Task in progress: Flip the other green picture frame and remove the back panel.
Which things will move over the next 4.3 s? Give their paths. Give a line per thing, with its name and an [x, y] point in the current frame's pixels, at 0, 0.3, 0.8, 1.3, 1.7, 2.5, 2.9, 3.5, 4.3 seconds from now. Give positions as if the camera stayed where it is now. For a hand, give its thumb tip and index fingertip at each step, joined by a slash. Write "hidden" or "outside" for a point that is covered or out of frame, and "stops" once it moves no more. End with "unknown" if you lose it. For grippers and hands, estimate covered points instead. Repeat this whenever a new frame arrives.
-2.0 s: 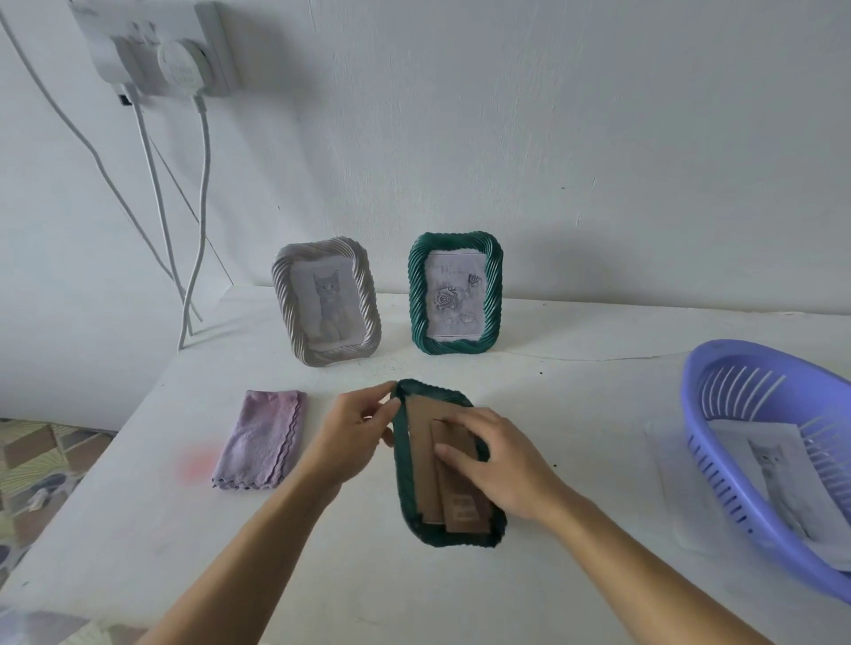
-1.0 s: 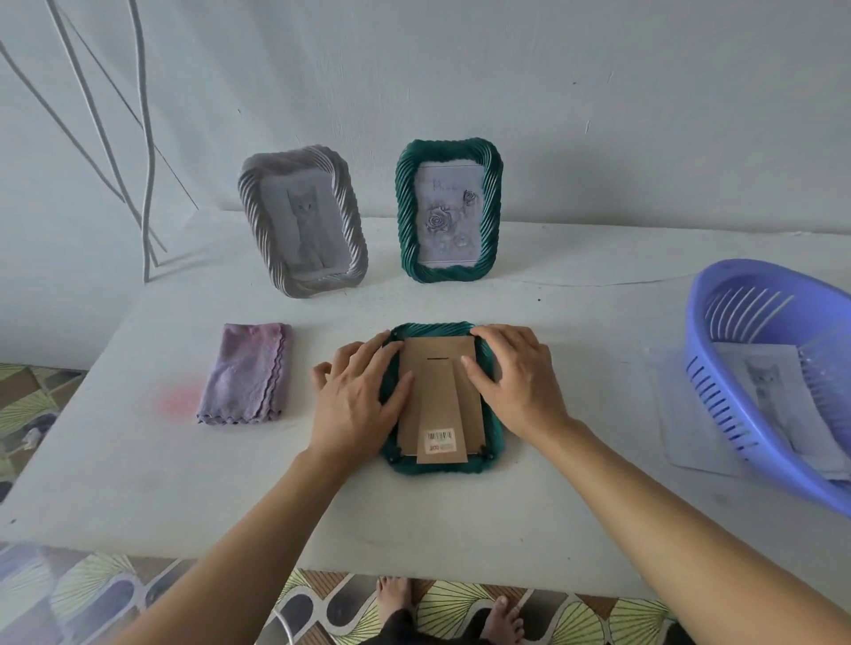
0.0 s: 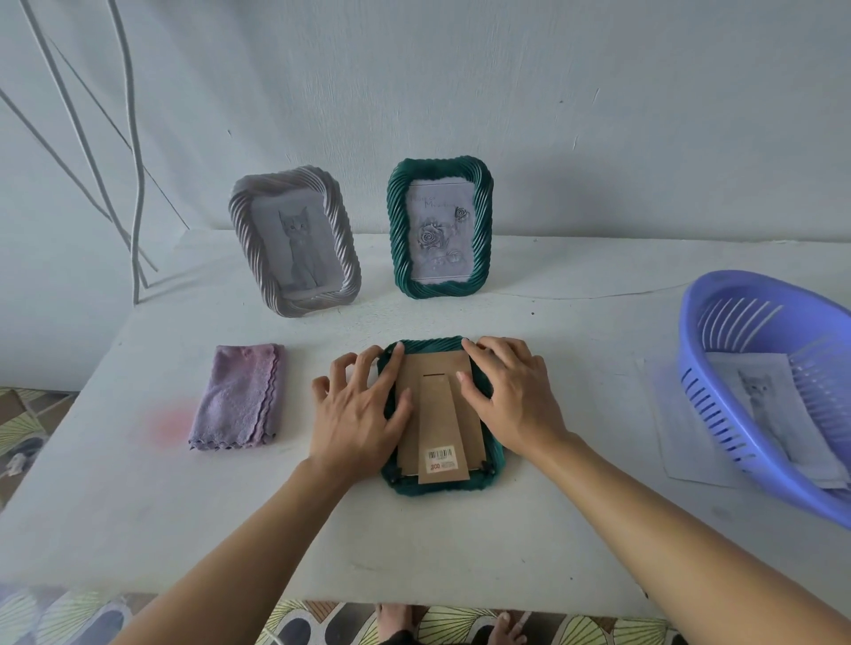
left hand: [406, 386]/[396, 345] [407, 386]/[397, 352] [400, 456]/[401, 407] [389, 454]/[396, 407] [384, 454]/[394, 409] [382, 457]/[396, 409] [390, 441]/[399, 405] [380, 426]/[396, 391] [459, 411]/[435, 384]
right hand: [464, 373]/[469, 344] [469, 367]/[475, 341] [478, 451]/[472, 412] [487, 445]/[472, 419] [482, 452]/[471, 422] [497, 446]/[471, 422] [470, 412]/[463, 403] [416, 410]/[450, 381] [486, 401]/[473, 372]

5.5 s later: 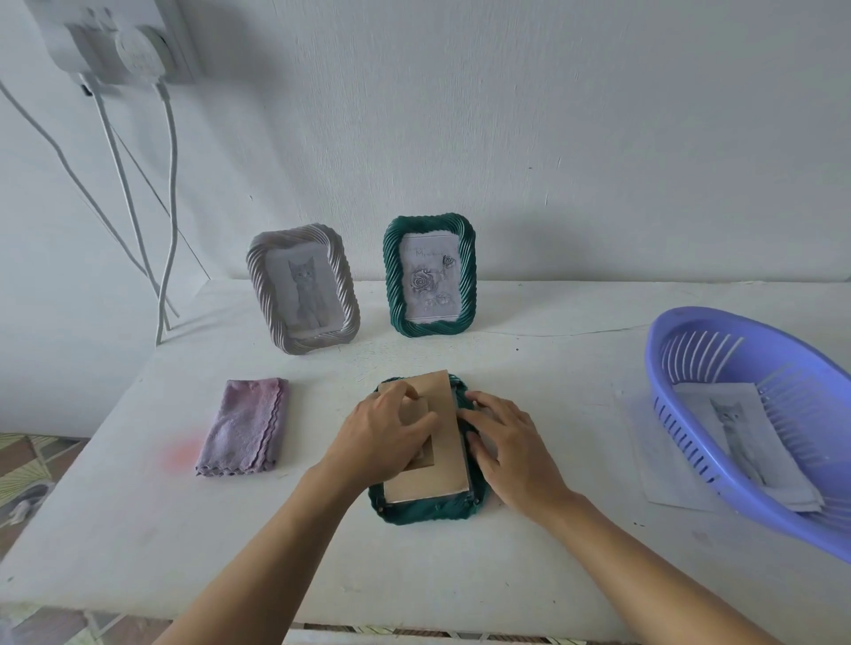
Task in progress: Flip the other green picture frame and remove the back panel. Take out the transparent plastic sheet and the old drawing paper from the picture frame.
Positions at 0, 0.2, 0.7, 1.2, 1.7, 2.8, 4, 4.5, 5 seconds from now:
brown cardboard back panel: [425, 438] [417, 419] [310, 406] [338, 428] stops
old white paper sheet: hidden [427, 438] [427, 438] [427, 438] [427, 438] [430, 432] [501, 380] [606, 403] [678, 430]
purple plastic basket: [761, 428] [761, 428] [761, 428] [761, 428] [761, 428] [761, 428] [761, 428] [799, 433] [835, 419]
left hand: [429, 409]/[418, 397] [417, 393]/[409, 382] [320, 389]/[310, 374] [360, 426]/[339, 397] [386, 409]/[369, 399] [416, 437]/[391, 408] [463, 377]/[460, 342] [567, 400]/[571, 367] [640, 420]/[632, 384]
right hand: [471, 434]/[457, 411] [472, 436]/[455, 414] [472, 434]/[453, 421] [475, 436]/[461, 417] [475, 436]/[460, 420] [451, 432]/[460, 415] [617, 369]/[622, 346] [677, 407]/[661, 369] [727, 364]/[715, 334]

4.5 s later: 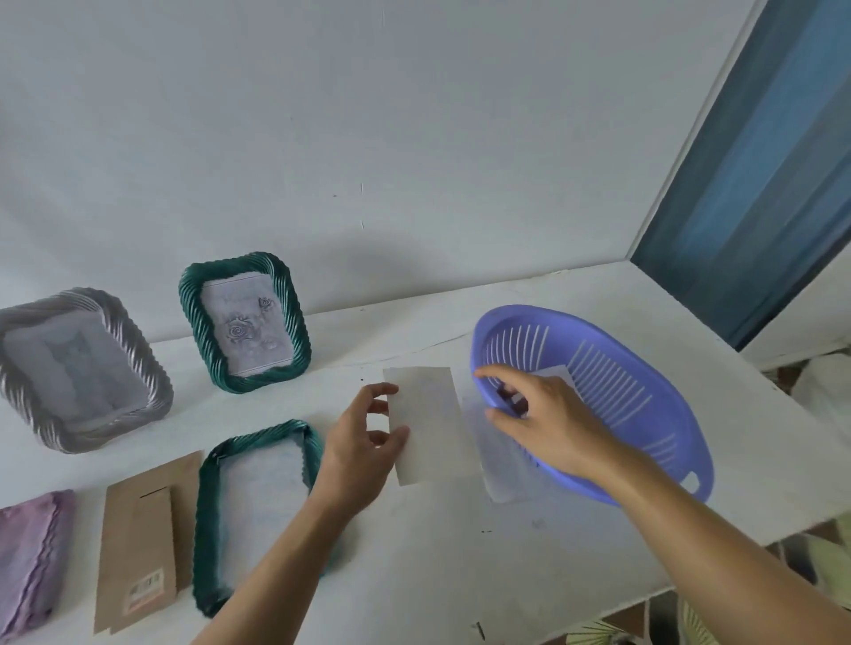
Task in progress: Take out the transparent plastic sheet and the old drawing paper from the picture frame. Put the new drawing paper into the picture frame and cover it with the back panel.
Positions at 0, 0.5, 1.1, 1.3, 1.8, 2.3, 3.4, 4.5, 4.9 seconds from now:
old white paper sheet: [429, 424] [496, 432] [511, 458] [513, 466] [495, 463] stops
cat drawing paper: [558, 379] [558, 379] [558, 379] [558, 379] [558, 379] [560, 430] [552, 375] [257, 499] [257, 510]
purple plastic basket: [593, 406] [608, 389] [601, 397] [594, 401] [572, 411] stops
left hand: [402, 428]/[399, 393] [473, 428]/[463, 393] [500, 455]/[485, 415] [502, 448]/[483, 426] [459, 382]/[459, 362] [510, 387]/[482, 351] [511, 369]/[492, 352] [231, 477]/[215, 430] [244, 492]/[233, 462]
right hand: [493, 411]/[475, 378] [521, 362]/[509, 336] [506, 381]/[494, 351] [495, 393]/[486, 362] [500, 387]/[497, 375] [551, 409]/[540, 371] [559, 322]/[552, 319] [288, 463]/[280, 445] [279, 502]/[279, 471]

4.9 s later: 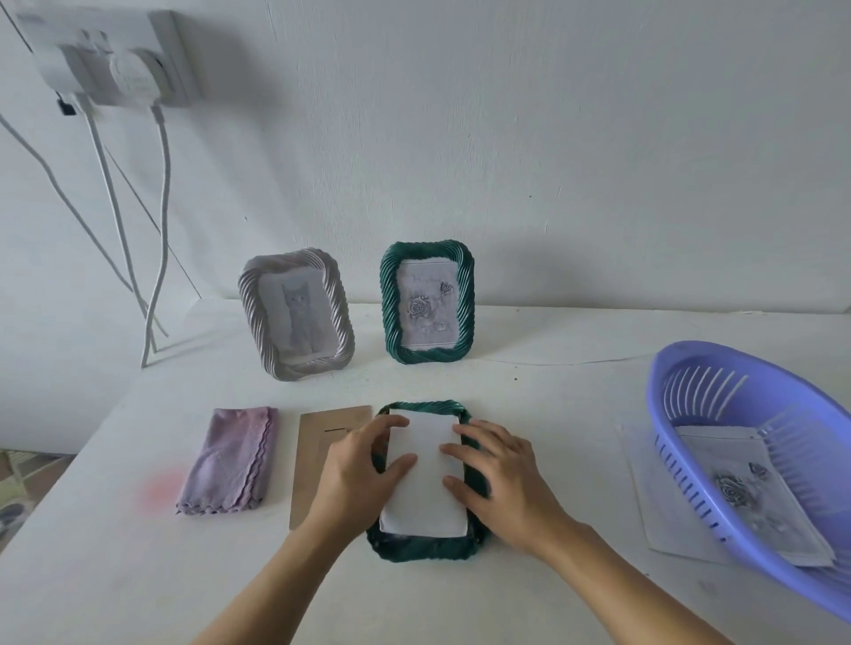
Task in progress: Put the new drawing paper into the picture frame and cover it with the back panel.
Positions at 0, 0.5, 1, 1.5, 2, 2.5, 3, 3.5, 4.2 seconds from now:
brown cardboard back panel: [323, 459] [323, 459] [323, 459] [323, 459] [323, 459] [323, 459] [323, 459] [337, 459] [342, 432]
cat drawing paper: [424, 473] [428, 473] [427, 477] [426, 478] [425, 477] [425, 478] [462, 484] stops
left hand: [416, 454]/[410, 424] [411, 487]/[416, 452] [409, 497]/[412, 439] [411, 501]/[403, 436] [408, 496]/[401, 434] [407, 497]/[400, 435] [321, 468]/[310, 437] [344, 469]/[335, 447] [318, 435]/[346, 403]
right hand: [445, 473]/[440, 444] [453, 471]/[444, 446] [453, 501]/[446, 447] stops

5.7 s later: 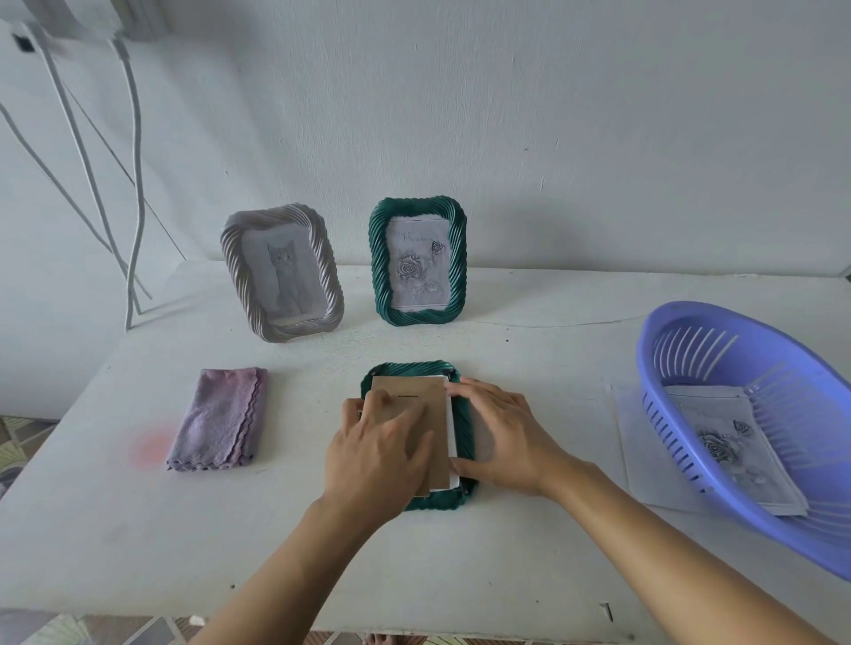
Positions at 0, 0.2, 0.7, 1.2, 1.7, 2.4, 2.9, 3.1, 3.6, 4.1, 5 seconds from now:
left hand: [429, 428]/[423, 414] [431, 425]/[423, 401] [429, 426]/[424, 401] [423, 425]/[417, 407] [425, 420]/[415, 396] [429, 430]/[412, 394] [433, 434]/[405, 397] [434, 438]/[404, 402] [435, 445]/[407, 404] [435, 439]/[405, 404] [400, 477]/[381, 408]
right hand: [447, 459]/[447, 387] [446, 461]/[444, 395] [446, 462]/[443, 398] [442, 459]/[443, 398] [452, 461]/[445, 392] [455, 456]/[456, 388] [449, 448]/[450, 385] [451, 448]/[449, 386] [456, 449]/[445, 392] [456, 454]/[452, 387] [446, 433]/[451, 398]

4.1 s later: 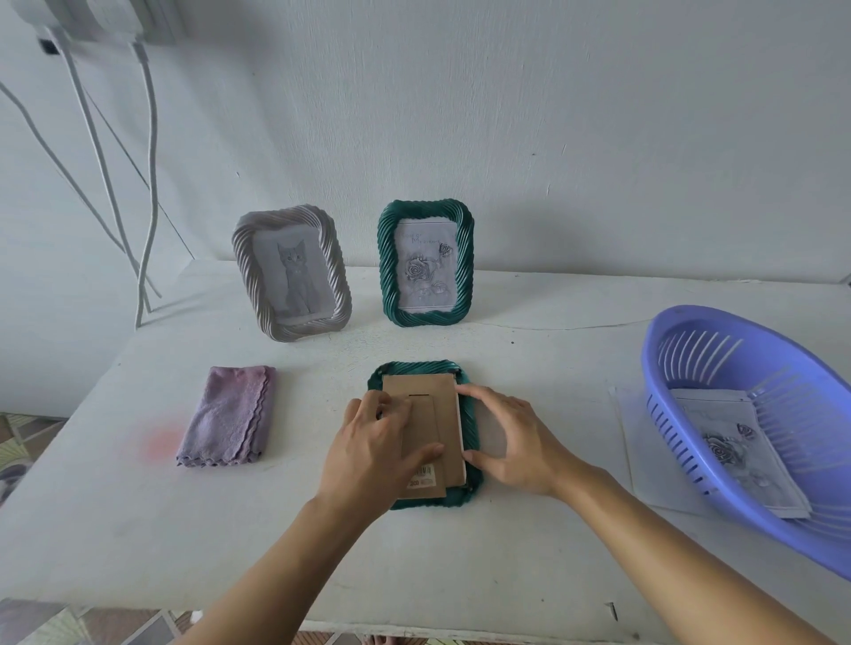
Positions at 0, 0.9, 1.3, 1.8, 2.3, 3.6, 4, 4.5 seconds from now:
left hand: [442, 438]/[412, 404] [408, 475]/[388, 407] [396, 446]/[383, 400] [393, 453]/[391, 414] [388, 460]/[395, 411] [398, 401]/[381, 362] stops
right hand: [462, 454]/[458, 387] [453, 433]/[458, 398] [449, 434]/[456, 396] [451, 428]/[455, 401] [449, 429]/[449, 402] [441, 402]/[450, 367] stops

